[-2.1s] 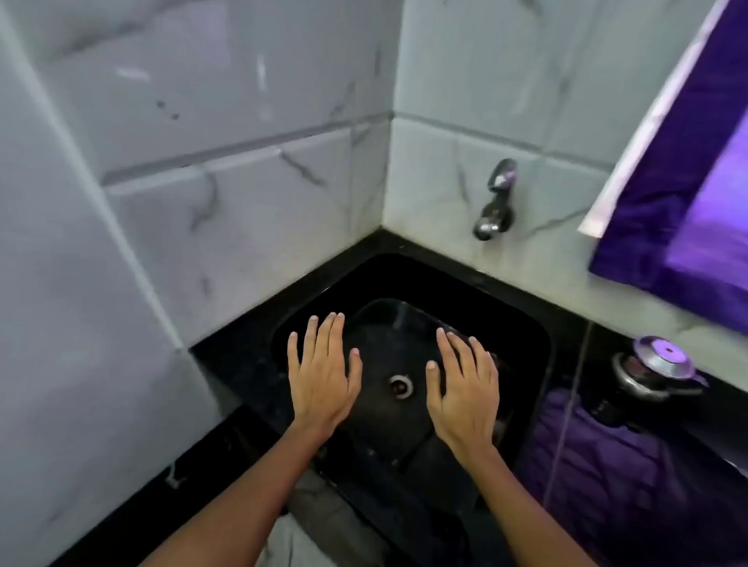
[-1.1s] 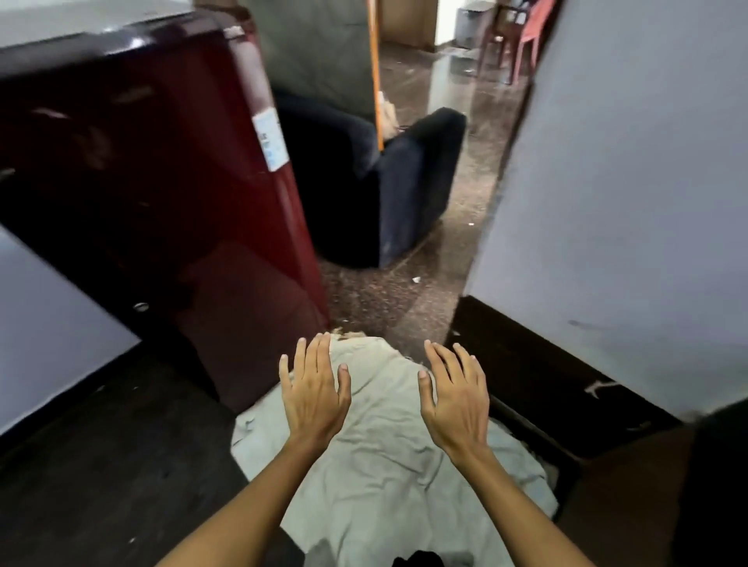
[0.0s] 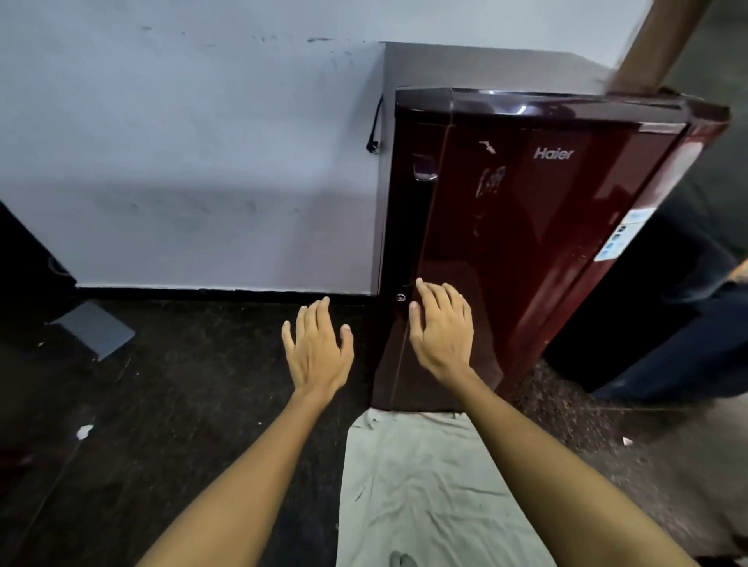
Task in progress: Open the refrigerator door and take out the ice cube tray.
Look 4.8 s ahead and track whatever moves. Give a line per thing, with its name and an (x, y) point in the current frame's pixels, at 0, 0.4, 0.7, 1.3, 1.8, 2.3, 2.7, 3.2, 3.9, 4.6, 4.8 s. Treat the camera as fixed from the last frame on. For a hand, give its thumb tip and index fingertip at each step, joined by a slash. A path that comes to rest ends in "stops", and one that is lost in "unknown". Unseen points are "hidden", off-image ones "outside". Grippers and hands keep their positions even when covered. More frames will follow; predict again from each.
maroon refrigerator door: (514, 240) (514, 240) (510, 234) (509, 236) (518, 250) (529, 294) (563, 325) (618, 342) (650, 345) (664, 339) (664, 339)
left hand: (341, 326)/(323, 301) (387, 253)/(364, 230) (418, 243)/(396, 221) (411, 236)/(401, 228) (429, 266)/(417, 255) (463, 348)/(453, 325) (573, 425)/(523, 367) (711, 499)/(678, 465) outside outside outside
right hand: (416, 304)/(420, 283) (426, 216)/(435, 203) (421, 194)/(428, 191) (419, 196)/(424, 195) (439, 223)/(434, 225) (554, 313)/(549, 295) (698, 412)/(738, 385) outside outside outside outside

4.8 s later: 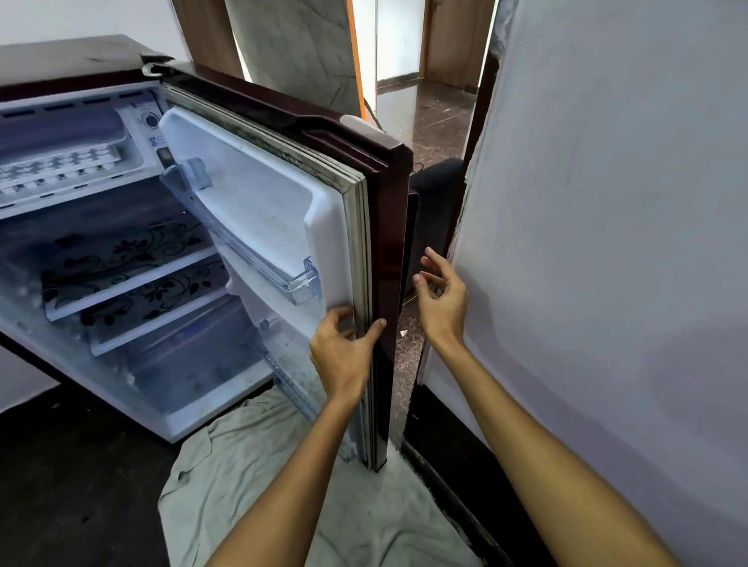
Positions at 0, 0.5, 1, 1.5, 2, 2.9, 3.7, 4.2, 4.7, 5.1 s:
white ice cube tray: (56, 167) (56, 167) (56, 167) (56, 167) (48, 165) (38, 170) (156, 315) (301, 430) outside outside
left hand: (385, 319)/(354, 308) (308, 418)/(284, 410) (133, 416)/(125, 415) (6, 255)/outside (28, 171)/outside (24, 190)/outside (102, 338)/(86, 301) (238, 451)/(257, 381) outside/(498, 561) outside
right hand: (419, 276)/(429, 248) (381, 383)/(387, 359) (216, 379)/(219, 361) (91, 228)/(95, 210) (68, 146)/(99, 137) (79, 156)/(104, 159) (178, 327)/(213, 310) (315, 496)/(353, 470) outside unknown

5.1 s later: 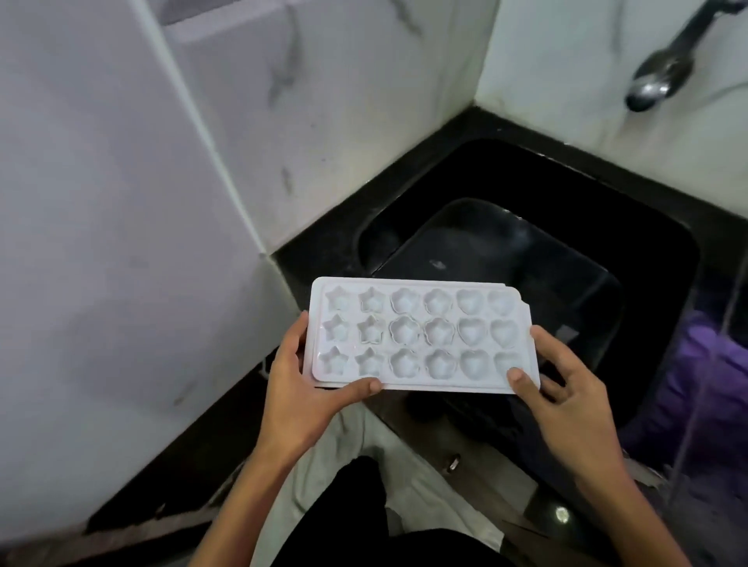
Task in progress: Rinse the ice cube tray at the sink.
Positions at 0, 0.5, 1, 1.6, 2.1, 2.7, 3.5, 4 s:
white ice cube tray: (420, 334) (506, 229) (547, 208) (564, 197) (571, 166) (569, 180) (561, 162) (565, 159)
left hand: (383, 395)/(332, 312) (425, 194)/(424, 198) (472, 168)/(485, 185) (493, 166)/(506, 178) (504, 143)/(515, 153) (503, 156)/(512, 166) (497, 142)/(502, 156) (502, 131)/(507, 146)
right hand: (511, 372)/(529, 324) (595, 312)/(630, 280) (629, 281)/(650, 261) (673, 239)/(663, 229) (644, 59)/(630, 83) (649, 63)/(625, 93) (615, 190)/(644, 186) (552, 182)/(595, 158)

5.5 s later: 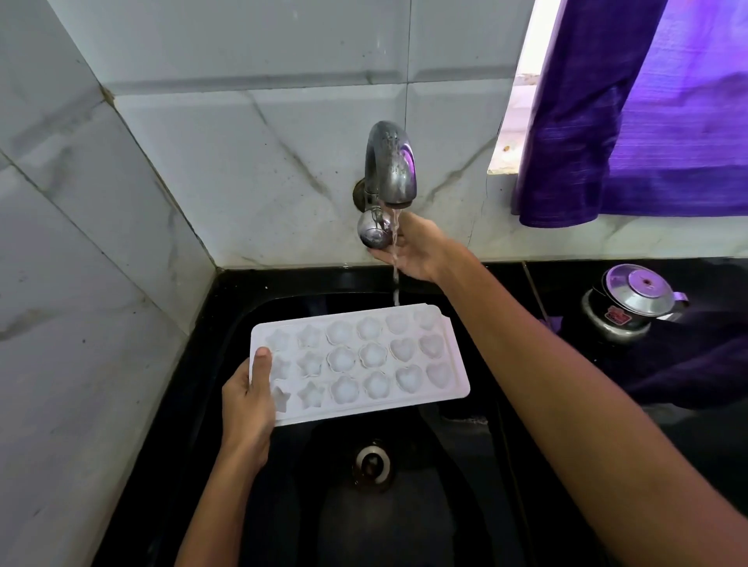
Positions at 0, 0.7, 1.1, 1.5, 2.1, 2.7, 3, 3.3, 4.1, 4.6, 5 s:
white ice cube tray: (358, 362) (354, 366) (342, 364) (360, 357) (351, 344) (378, 348) (373, 338) (401, 339) (404, 338) (427, 336) (435, 332)
left hand: (263, 347)/(286, 354) (262, 351)/(283, 360) (249, 351)/(269, 357) (266, 346)/(285, 351) (260, 335)/(278, 338) (286, 339)/(302, 338) (281, 324)/(298, 325) (304, 316)/(322, 319) (309, 320)/(326, 324) (334, 317)/(355, 327) (335, 316)/(364, 327)
right hand: (371, 207)/(373, 228) (375, 212)/(384, 247) (352, 387)/(370, 321) (328, 414)/(347, 326) (389, 371)/(397, 317) (396, 349)/(403, 298) (381, 363)/(374, 313) (355, 358)/(355, 303) (411, 353)/(405, 298) (397, 350)/(401, 291) (402, 356)/(398, 302)

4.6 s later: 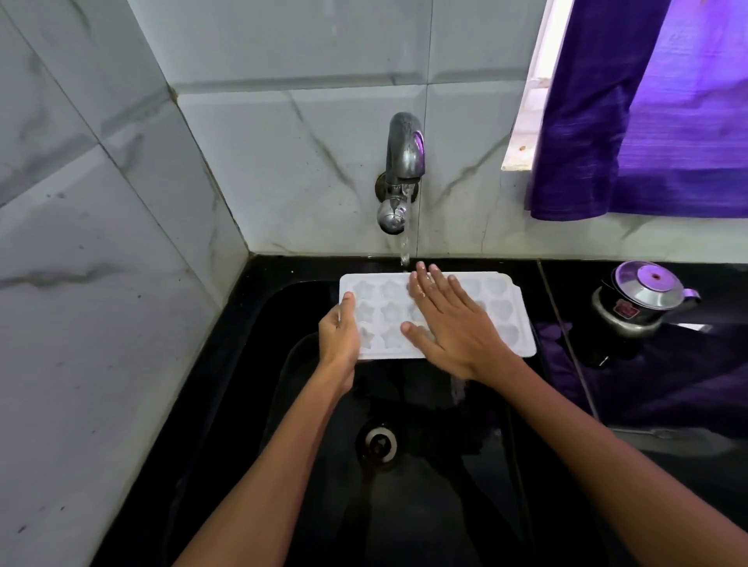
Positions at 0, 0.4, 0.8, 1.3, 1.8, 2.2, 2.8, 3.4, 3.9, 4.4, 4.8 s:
white ice cube tray: (435, 314) (443, 312) (446, 312) (471, 315) (478, 296) (497, 297) (419, 323) (375, 328) (400, 336) (403, 409) (395, 417)
left hand: (351, 292)/(369, 302) (352, 292)/(377, 304) (353, 291)/(380, 300) (377, 293)/(405, 302) (380, 276)/(412, 288) (403, 273)/(432, 285) (336, 301)/(368, 310) (295, 310)/(328, 314) (312, 325)/(335, 325) (319, 390)/(351, 398) (320, 423)/(333, 415)
right hand: (405, 320)/(413, 271) (409, 326)/(410, 282) (416, 327)/(410, 283) (422, 315)/(415, 277) (426, 333)/(421, 296) (408, 309)/(409, 276) (363, 321)/(373, 281) (404, 322)/(413, 281) (485, 314)/(474, 300) (484, 428)/(470, 407) (492, 443)/(466, 428)

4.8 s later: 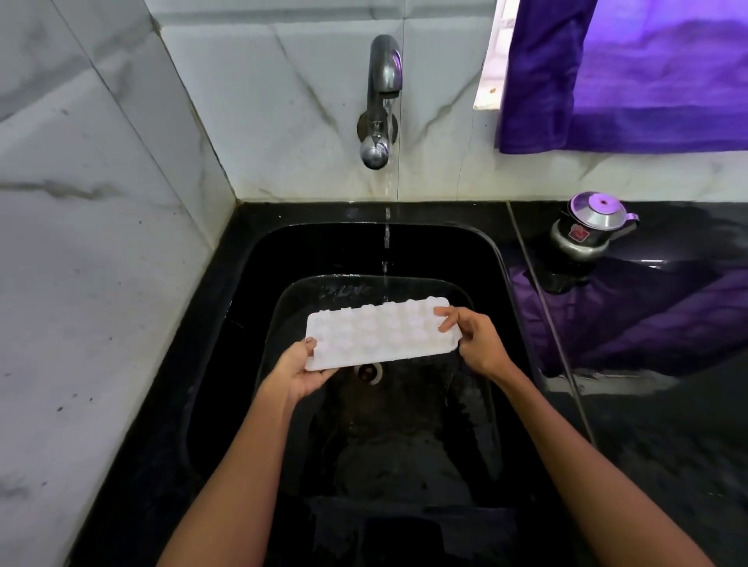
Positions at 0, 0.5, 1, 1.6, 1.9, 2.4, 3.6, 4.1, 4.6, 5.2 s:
white ice cube tray: (381, 333) (369, 261) (368, 259) (377, 246) (374, 241) (373, 241) (407, 254) (412, 252) (430, 242) (455, 241)
left hand: (315, 342)/(325, 338) (304, 264)/(313, 259) (303, 258)/(309, 254) (310, 247)/(319, 243) (306, 240)/(313, 235) (305, 242)/(313, 238) (337, 248)/(346, 248) (342, 252)/(353, 247) (361, 242)/(370, 238) (383, 228)/(391, 228)
right hand: (465, 351)/(443, 335) (405, 231)/(408, 220) (390, 239)/(419, 211) (380, 229)/(407, 198) (378, 244)/(388, 210) (381, 255)/(386, 221) (367, 231)/(386, 204) (365, 237)/(382, 208) (396, 234)/(415, 204) (417, 223)/(440, 194)

